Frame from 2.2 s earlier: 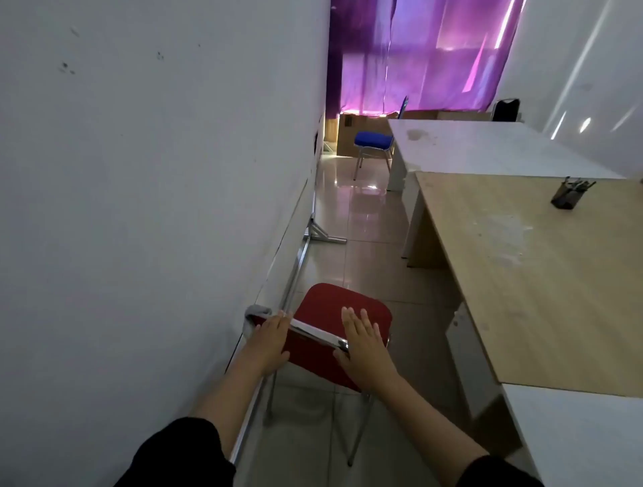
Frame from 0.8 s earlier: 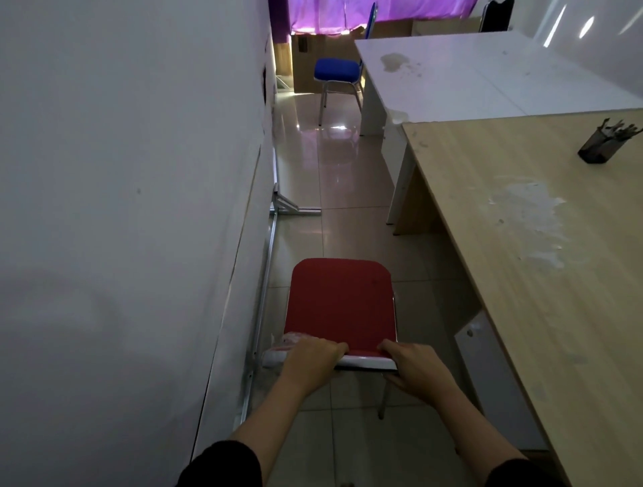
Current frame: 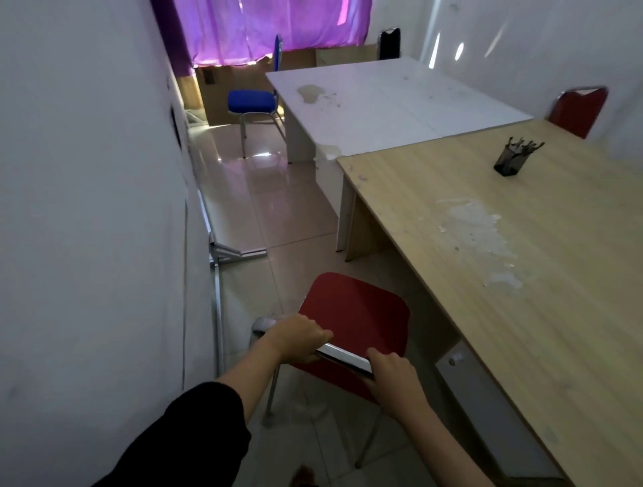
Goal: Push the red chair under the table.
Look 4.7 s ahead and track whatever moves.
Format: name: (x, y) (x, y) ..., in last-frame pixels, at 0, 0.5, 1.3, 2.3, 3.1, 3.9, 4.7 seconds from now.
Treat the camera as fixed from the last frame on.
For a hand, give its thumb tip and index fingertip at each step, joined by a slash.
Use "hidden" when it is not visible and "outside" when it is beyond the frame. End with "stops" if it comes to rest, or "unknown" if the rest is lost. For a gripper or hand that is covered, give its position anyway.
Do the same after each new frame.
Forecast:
red chair with chrome frame: (342, 336) (369, 307) (381, 253) (344, 243) (351, 228) (351, 234) (353, 245)
left hand: (323, 348)/(317, 339) (368, 289)/(361, 283) (402, 224)/(398, 209) (367, 216)/(373, 208) (370, 205)/(367, 192) (324, 216)/(330, 216) (327, 225)/(332, 227)
right hand: (354, 370)/(368, 364) (391, 309)/(404, 313) (416, 228)/(424, 232) (364, 225)/(375, 227) (376, 210)/(386, 215) (336, 252)/(349, 234) (341, 251)/(347, 238)

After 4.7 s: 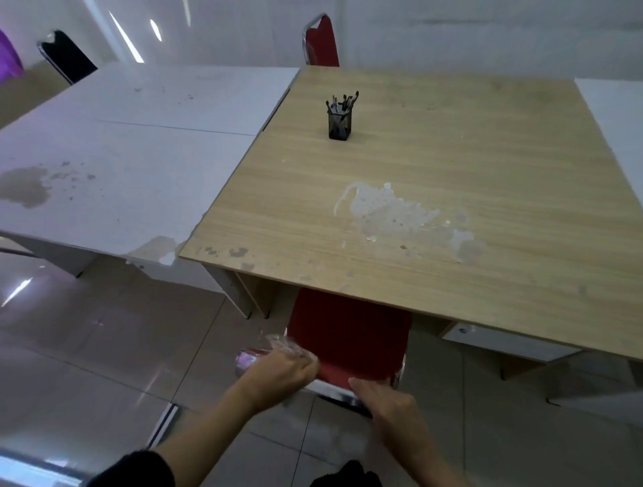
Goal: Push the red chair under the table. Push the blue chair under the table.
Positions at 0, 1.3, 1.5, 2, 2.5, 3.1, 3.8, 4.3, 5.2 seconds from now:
red chair with chrome frame: (340, 359) (341, 318) (344, 319) (337, 319) stops
left hand: (296, 378)/(306, 375) (333, 309)/(337, 295) (331, 312)/(336, 299) (362, 325)/(348, 293) (341, 297)/(323, 281) (639, 380)/(632, 357) outside outside outside
right hand: (366, 403)/(352, 379) (385, 327)/(374, 309) (386, 329)/(374, 311) (405, 354)/(396, 307) (549, 417)/(530, 358) outside outside outside outside

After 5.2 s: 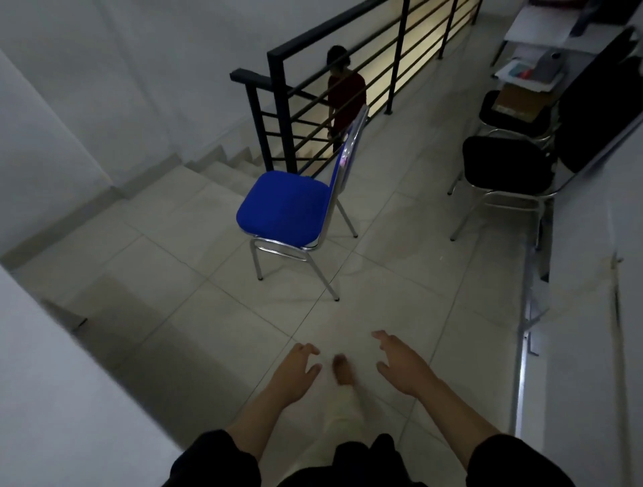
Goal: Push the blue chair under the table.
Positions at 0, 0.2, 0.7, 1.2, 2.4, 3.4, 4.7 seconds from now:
blue chair with chrome frame: (299, 206) (299, 206) (299, 206) (302, 199) (313, 289) (238, 300) (113, 329)
left hand: (318, 363)/(317, 352) (337, 296)/(334, 290) (360, 152)/(346, 141) (351, 157)/(341, 145) (402, 243)/(393, 239) (286, 237)/(270, 241) (113, 284)/(90, 284)
right hand: (377, 362)/(373, 332) (383, 296)/(380, 275) (382, 161)/(378, 139) (363, 137)/(346, 135) (382, 222)/(377, 227) (285, 232)/(274, 239) (109, 275)/(89, 282)

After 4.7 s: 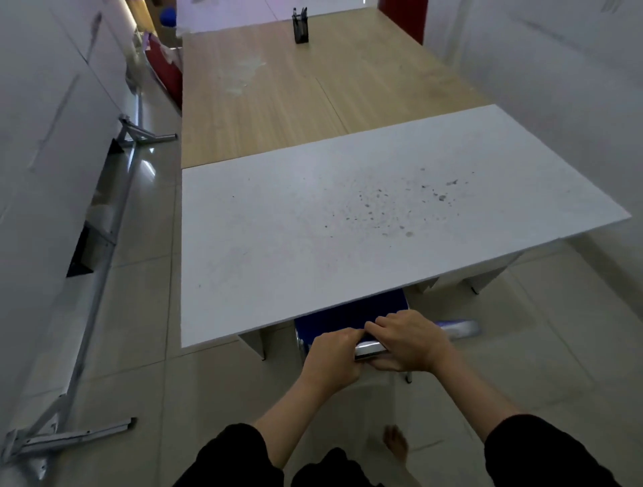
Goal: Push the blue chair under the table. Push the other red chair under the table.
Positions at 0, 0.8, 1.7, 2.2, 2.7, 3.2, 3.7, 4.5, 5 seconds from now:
blue chair with chrome frame: (362, 326) (422, 290) (400, 303) (394, 310) (431, 282) stops
left hand: (359, 355)/(373, 334) (398, 303)/(382, 268) (362, 300)/(349, 280) (365, 301)/(366, 306) (495, 244)/(495, 245) outside outside (637, 100)/(633, 101) (615, 72)/(610, 73)
right hand: (365, 357)/(374, 333) (381, 282)/(376, 250) (401, 287)/(399, 271) (419, 294)/(414, 285) (569, 246)/(556, 248) outside outside outside (627, 59)/(619, 62)

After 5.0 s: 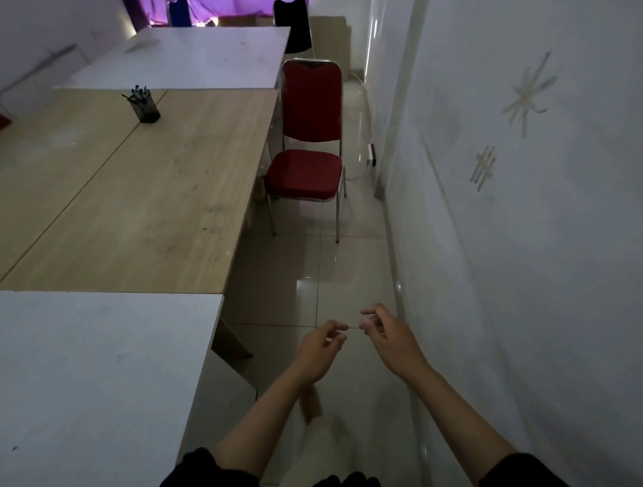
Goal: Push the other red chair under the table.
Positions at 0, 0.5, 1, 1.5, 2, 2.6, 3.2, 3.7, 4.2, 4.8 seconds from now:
red chair with chrome frame: (307, 146) (307, 146) (307, 146) (307, 146) (307, 146) (307, 146) (312, 130) (313, 134) (310, 139) (297, 158)
left hand: (342, 333)/(347, 326) (326, 213)/(328, 213) (348, 150)/(349, 151) (352, 108)/(354, 106) (328, 66)/(325, 63) (305, 61)/(296, 59) (315, 68)/(296, 67) (323, 74)/(312, 73) (331, 85)/(323, 92) (324, 115)/(318, 123)
right hand: (364, 319)/(360, 315) (354, 206)/(352, 206) (374, 140)/(372, 142) (371, 92)/(370, 96) (345, 53)/(343, 55) (304, 52)/(298, 51) (302, 72)/(300, 73) (307, 75)/(308, 75) (318, 89)/(319, 84) (314, 115)/(310, 112)

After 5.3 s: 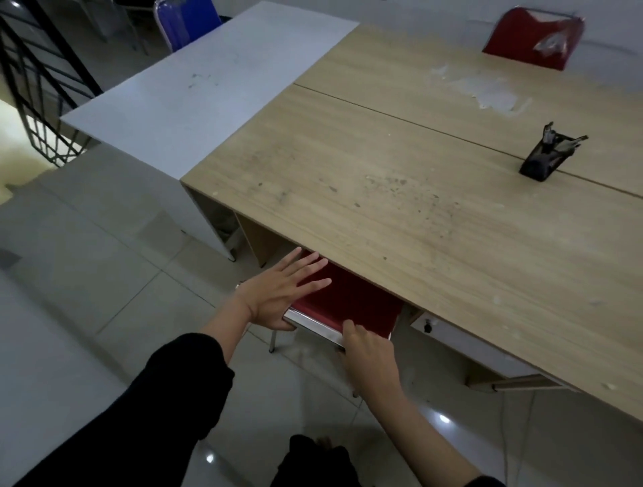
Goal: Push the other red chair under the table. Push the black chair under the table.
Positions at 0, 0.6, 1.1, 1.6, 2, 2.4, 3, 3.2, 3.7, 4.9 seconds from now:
red chair with chrome frame: (332, 309) (314, 272) (311, 270) (336, 289) (336, 289) (336, 289) hidden hidden hidden hidden
left hand: (298, 326)/(329, 276) (304, 265)/(329, 224) (298, 244)/(302, 220) (324, 279)/(334, 251) (588, 374)/(593, 342) outside outside outside unknown
right hand: (339, 365)/(347, 348) (329, 282)/(334, 267) (327, 288)/(331, 268) (379, 316)/(394, 284) outside outside outside outside unknown

